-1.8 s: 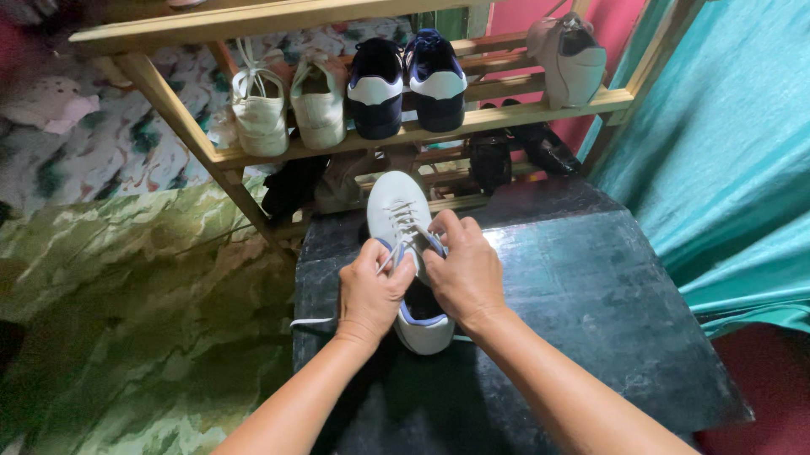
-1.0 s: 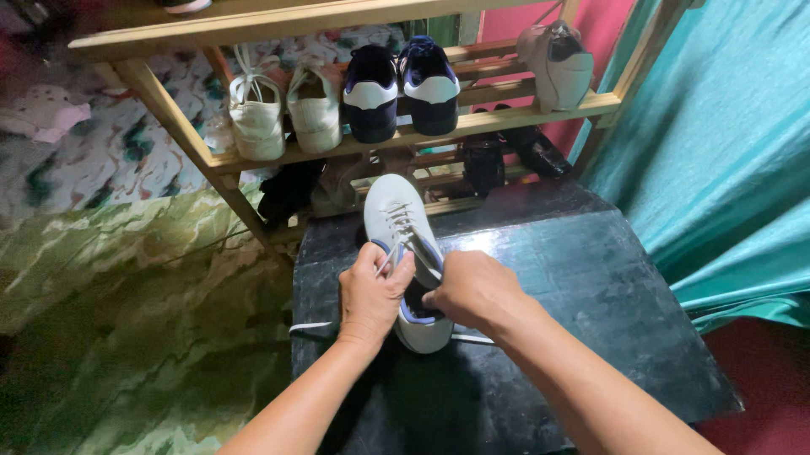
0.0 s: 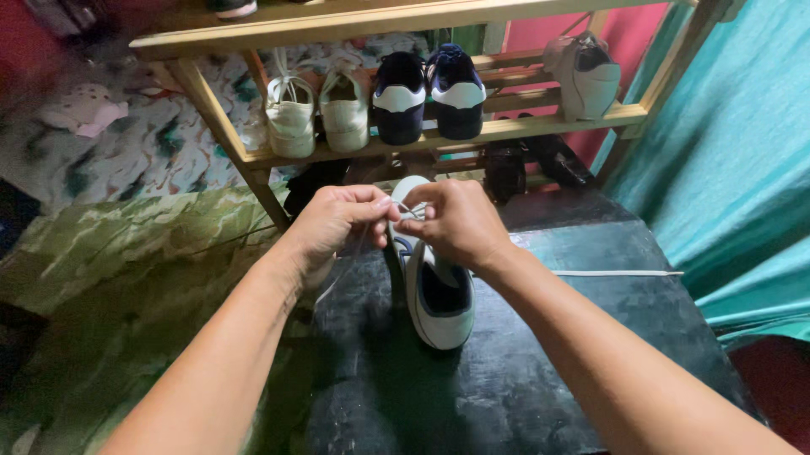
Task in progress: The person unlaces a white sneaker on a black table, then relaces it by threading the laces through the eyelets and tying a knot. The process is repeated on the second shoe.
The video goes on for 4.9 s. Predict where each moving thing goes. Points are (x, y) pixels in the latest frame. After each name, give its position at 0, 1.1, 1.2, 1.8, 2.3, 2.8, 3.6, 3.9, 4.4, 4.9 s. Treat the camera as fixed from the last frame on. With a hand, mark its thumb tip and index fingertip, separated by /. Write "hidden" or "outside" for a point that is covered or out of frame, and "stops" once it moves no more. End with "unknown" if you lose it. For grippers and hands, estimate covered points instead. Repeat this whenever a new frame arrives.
white shoelace: (405, 215) (401, 225) (405, 230) (419, 233) (417, 229) (418, 231) (419, 231) (420, 229) (391, 229) (402, 236)
left hand: (383, 204)/(390, 220) (394, 232)/(393, 228) (396, 231)/(395, 227) (409, 234)/(406, 227) (407, 236)/(399, 232) (406, 241)/(399, 238) (407, 239)/(399, 238) (408, 240)/(405, 235) (246, 190)/(251, 215) (371, 257)/(356, 239)
right hand: (402, 218)/(411, 203) (430, 156)/(433, 107) (435, 183)/(435, 155) (427, 256)/(431, 244) stops

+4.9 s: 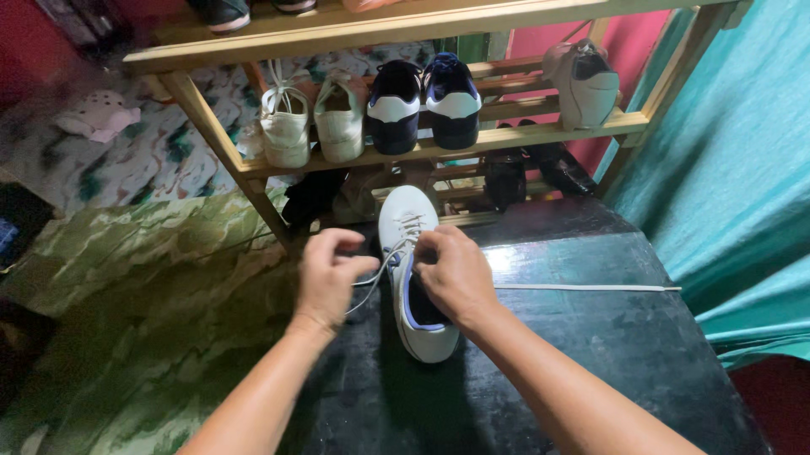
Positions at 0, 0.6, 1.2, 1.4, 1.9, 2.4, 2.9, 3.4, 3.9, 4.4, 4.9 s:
white shoelace: (399, 245) (420, 240) (454, 243) (448, 257) (436, 250) (440, 249) (436, 254) (435, 241) (423, 210) (431, 208) (396, 223)
left hand: (366, 267)/(352, 249) (410, 292)/(378, 243) (413, 287)/(387, 237) (408, 287)/(397, 229) (409, 272)/(422, 233) (422, 271)/(421, 266) (456, 283)/(444, 303) (444, 239)/(438, 238) (421, 174)/(415, 173) (423, 185)/(422, 185) (353, 178)/(357, 195)
right hand: (421, 264)/(421, 254) (448, 243)/(449, 242) (769, 201)/(765, 209) (607, 291)/(604, 305) (444, 257)/(440, 242) (453, 263)/(450, 252) (449, 240)/(451, 246) (440, 220)/(438, 219) (468, 208)/(471, 185) (447, 195)/(455, 191) (516, 191)/(528, 185)

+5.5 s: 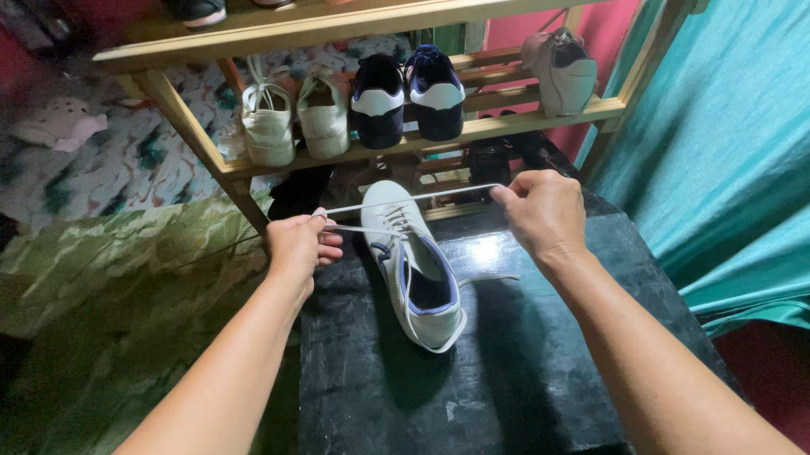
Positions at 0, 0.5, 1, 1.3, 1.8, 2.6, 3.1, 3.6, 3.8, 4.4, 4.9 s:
white sneaker with blue lining: (411, 264) (411, 264) (413, 262) (414, 263) (414, 265) (427, 258) (432, 255) stops
white shoelace: (383, 226) (384, 225) (406, 228) (407, 225) (400, 224) (401, 227) (395, 232) (391, 246) (400, 235) (447, 218) (425, 225)
left hand: (322, 212)/(333, 225) (301, 215)/(314, 217) (388, 236)/(378, 233) (415, 247)/(407, 247) (412, 253)/(413, 246) (301, 229)/(302, 223) (140, 293)/(95, 307) (315, 215)/(312, 208) (387, 202)/(382, 197) (426, 247)/(410, 238) (421, 232)/(413, 232)
right hand: (497, 191)/(508, 196) (465, 209)/(466, 201) (435, 224)/(438, 215) (428, 220)/(433, 216) (415, 230)/(421, 223) (439, 231)/(448, 219) (443, 227)/(452, 213) (399, 221)/(391, 194) (390, 209)/(390, 201) (626, 82)/(633, 85) (421, 224)/(427, 215)

